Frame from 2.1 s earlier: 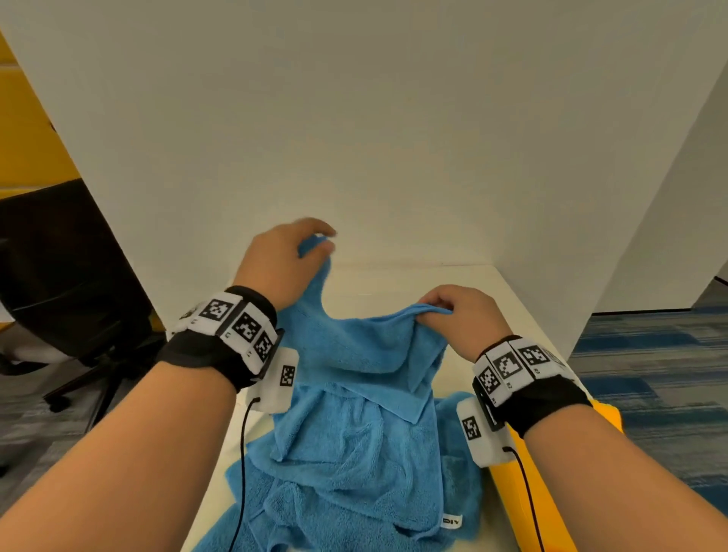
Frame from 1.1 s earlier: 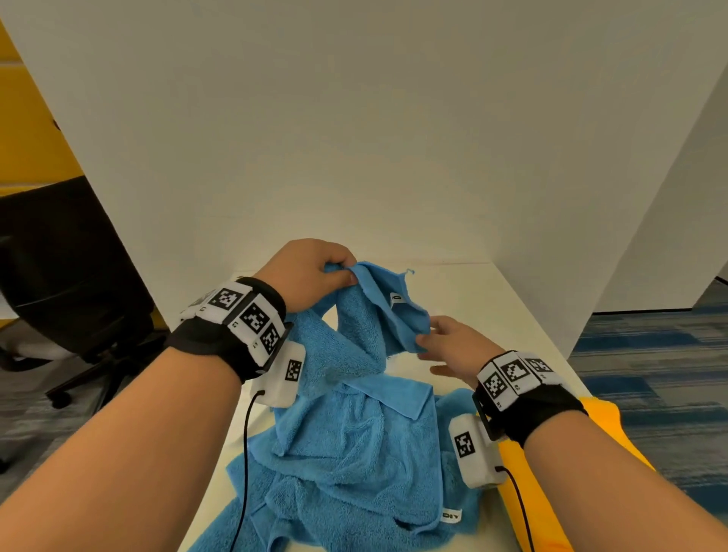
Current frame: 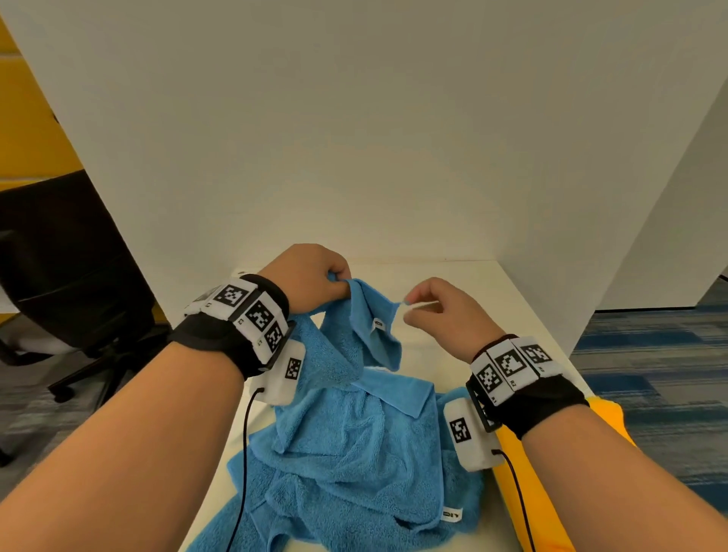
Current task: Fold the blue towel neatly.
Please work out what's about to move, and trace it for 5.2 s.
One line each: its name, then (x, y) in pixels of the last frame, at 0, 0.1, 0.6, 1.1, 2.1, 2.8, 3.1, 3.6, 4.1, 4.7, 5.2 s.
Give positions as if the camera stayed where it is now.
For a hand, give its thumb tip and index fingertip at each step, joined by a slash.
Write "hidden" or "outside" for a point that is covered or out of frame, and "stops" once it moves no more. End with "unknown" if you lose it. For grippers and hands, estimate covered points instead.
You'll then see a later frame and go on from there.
blue terry towel: (350, 336) (355, 335) (358, 342) (366, 339) (380, 306) (396, 306) (415, 310) (428, 344) (407, 385) (382, 341) (383, 336)
left hand: (350, 281)/(343, 290) (354, 282)/(345, 291) (351, 280)/(334, 288) (359, 281)/(339, 286) (260, 251)/(252, 250) (260, 239)/(260, 228) (274, 252)/(275, 248) (274, 277)/(276, 280) (275, 301)/(268, 321) (236, 289)/(242, 293) (272, 284)/(272, 270)
right hand: (403, 312)/(406, 301) (386, 307)/(392, 293) (394, 294)/(385, 299) (396, 281)/(401, 281) (535, 252)/(528, 268) (570, 259)/(559, 253) (588, 260)/(575, 259) (601, 274)/(586, 286) (549, 299)/(542, 323) (539, 300)/(522, 312) (514, 287)/(520, 279)

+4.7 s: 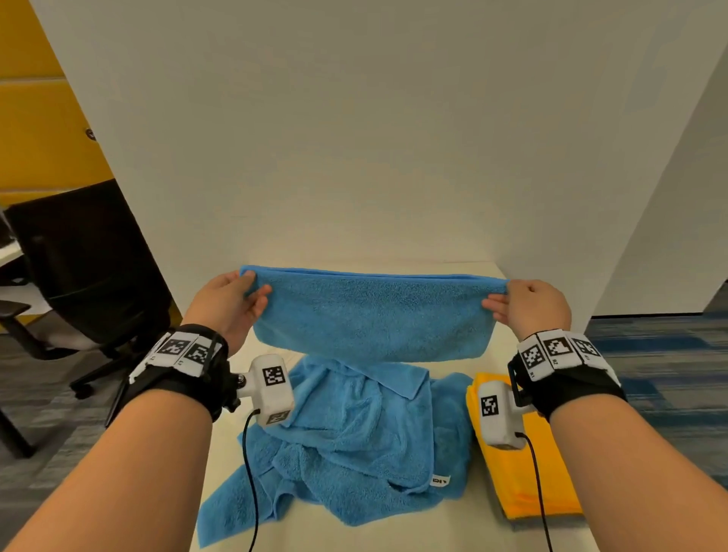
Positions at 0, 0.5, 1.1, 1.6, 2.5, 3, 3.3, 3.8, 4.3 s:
blue terry towel: (373, 315) (375, 312) (389, 339) (383, 325) (361, 303) (371, 303) (372, 291) (362, 307) (367, 313)
left hand: (250, 270)/(255, 274) (280, 268)/(280, 255) (381, 278)/(376, 260) (383, 280)/(386, 256) (348, 241)/(348, 236) (312, 250)/(314, 254) (309, 252)/(314, 251) (324, 253)/(327, 253) (343, 288)/(350, 281)
right hand: (511, 280)/(496, 291) (491, 270)/(496, 264) (394, 275)/(395, 262) (396, 269)/(395, 253) (397, 330)/(391, 316) (416, 271)/(414, 271) (416, 258)/(415, 260) (388, 257)/(389, 258) (386, 245)/(386, 247)

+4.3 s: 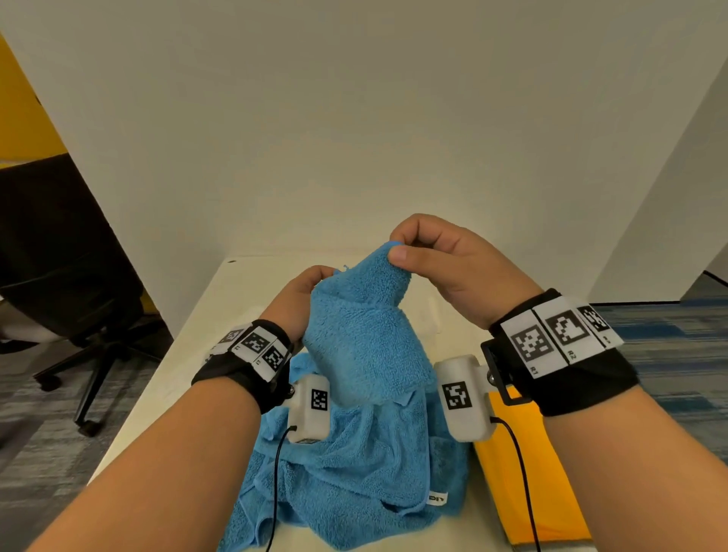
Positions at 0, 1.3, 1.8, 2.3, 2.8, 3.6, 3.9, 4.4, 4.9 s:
blue terry towel: (364, 330) (353, 296) (338, 277) (354, 315) (351, 330) (349, 307) (359, 322) (376, 379) (384, 366)
left hand: (334, 294)/(342, 287) (339, 234)/(343, 243) (305, 206)/(312, 212) (361, 244)/(362, 246) (348, 240)/(356, 241) (305, 254)/(297, 234) (303, 275)/(298, 268) (379, 336)/(376, 321) (377, 302)/(382, 297)
right hand: (392, 256)/(392, 258) (421, 273)/(420, 310) (412, 295)/(417, 317) (397, 258)/(391, 226) (398, 276)/(392, 274) (420, 276)/(427, 252) (430, 270)/(425, 256) (383, 308)/(387, 272) (424, 368)/(429, 359)

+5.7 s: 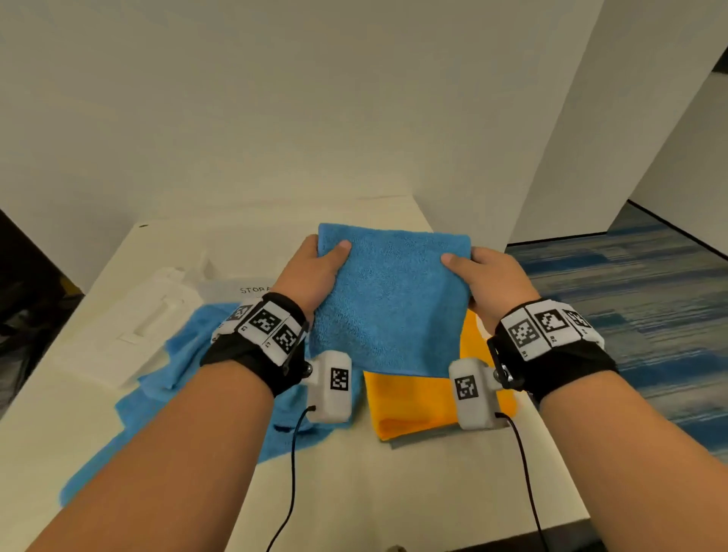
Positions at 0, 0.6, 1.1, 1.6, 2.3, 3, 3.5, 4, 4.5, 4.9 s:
blue terry towel: (392, 300) (419, 349) (432, 347) (429, 358) (427, 357) (436, 359) (424, 370) (418, 370) (426, 349) (426, 349)
left hand: (349, 239)/(346, 242) (387, 340)/(378, 343) (396, 347)/(384, 336) (398, 376)/(383, 352) (402, 371)/(375, 346) (390, 363)/(353, 332) (413, 414)/(383, 332) (408, 417)/(379, 339) (327, 357)/(318, 332) (246, 350)/(244, 344)
right hand: (442, 256)/(437, 262) (447, 329)/(463, 341) (470, 345)/(497, 347) (456, 360)/(479, 367) (461, 358)/(475, 365) (488, 348)/(505, 347) (429, 400)/(444, 326) (424, 399)/(439, 329) (419, 352)/(447, 341) (318, 326)/(334, 321)

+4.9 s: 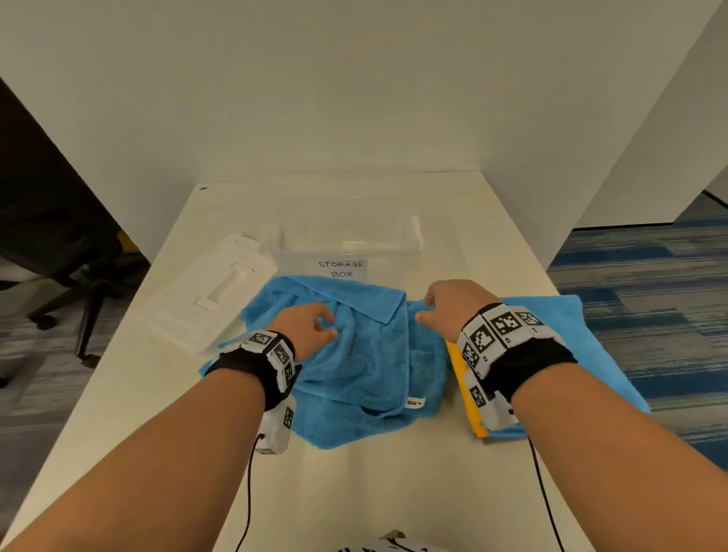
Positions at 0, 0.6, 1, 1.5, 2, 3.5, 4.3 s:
smooth blue towel: (347, 341) (347, 341) (307, 324) (322, 295) (348, 236) (408, 259) (351, 205)
left hand: (335, 329)/(329, 321) (267, 299)/(267, 294) (282, 286)/(280, 265) (285, 239)/(287, 243) (225, 196)/(216, 222) (332, 214)/(331, 230) (178, 97)/(197, 131)
right hand: (417, 310)/(429, 306) (360, 332)/(367, 322) (351, 277)/(347, 266) (360, 163)/(352, 165) (491, 76)/(488, 86) (499, 89)/(486, 105) (547, 73)/(531, 89)

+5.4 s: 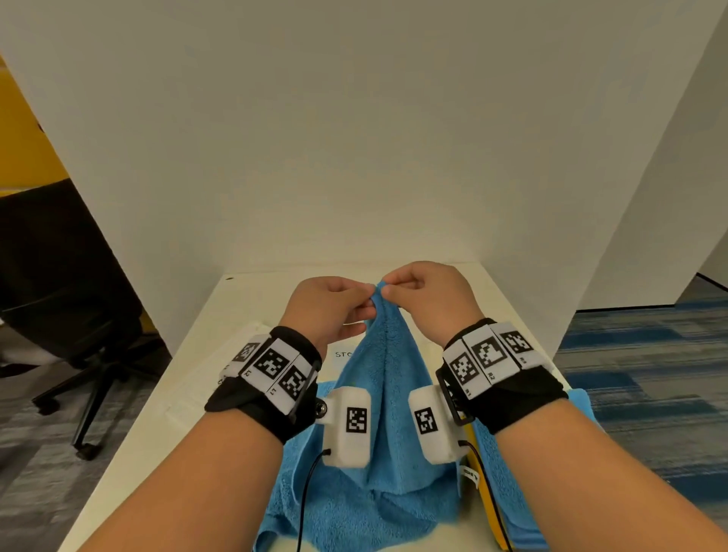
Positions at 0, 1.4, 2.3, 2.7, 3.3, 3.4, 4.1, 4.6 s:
smooth blue towel: (387, 393) (389, 377) (356, 371) (348, 357) (327, 317) (327, 317) (327, 321) (327, 334)
left hand: (371, 286)/(374, 292) (371, 279)/(365, 263) (369, 253)/(372, 254) (356, 243)/(367, 241) (300, 195)/(309, 186) (305, 194)/(315, 184) (248, 196)/(257, 189) (213, 241)/(218, 238)
right hand: (384, 286)/(382, 282) (387, 271)/(385, 260) (361, 287)/(368, 286) (361, 313)/(364, 311) (368, 380)/(401, 392) (367, 381)/(392, 398) (406, 374)/(418, 382) (457, 338)/(464, 348)

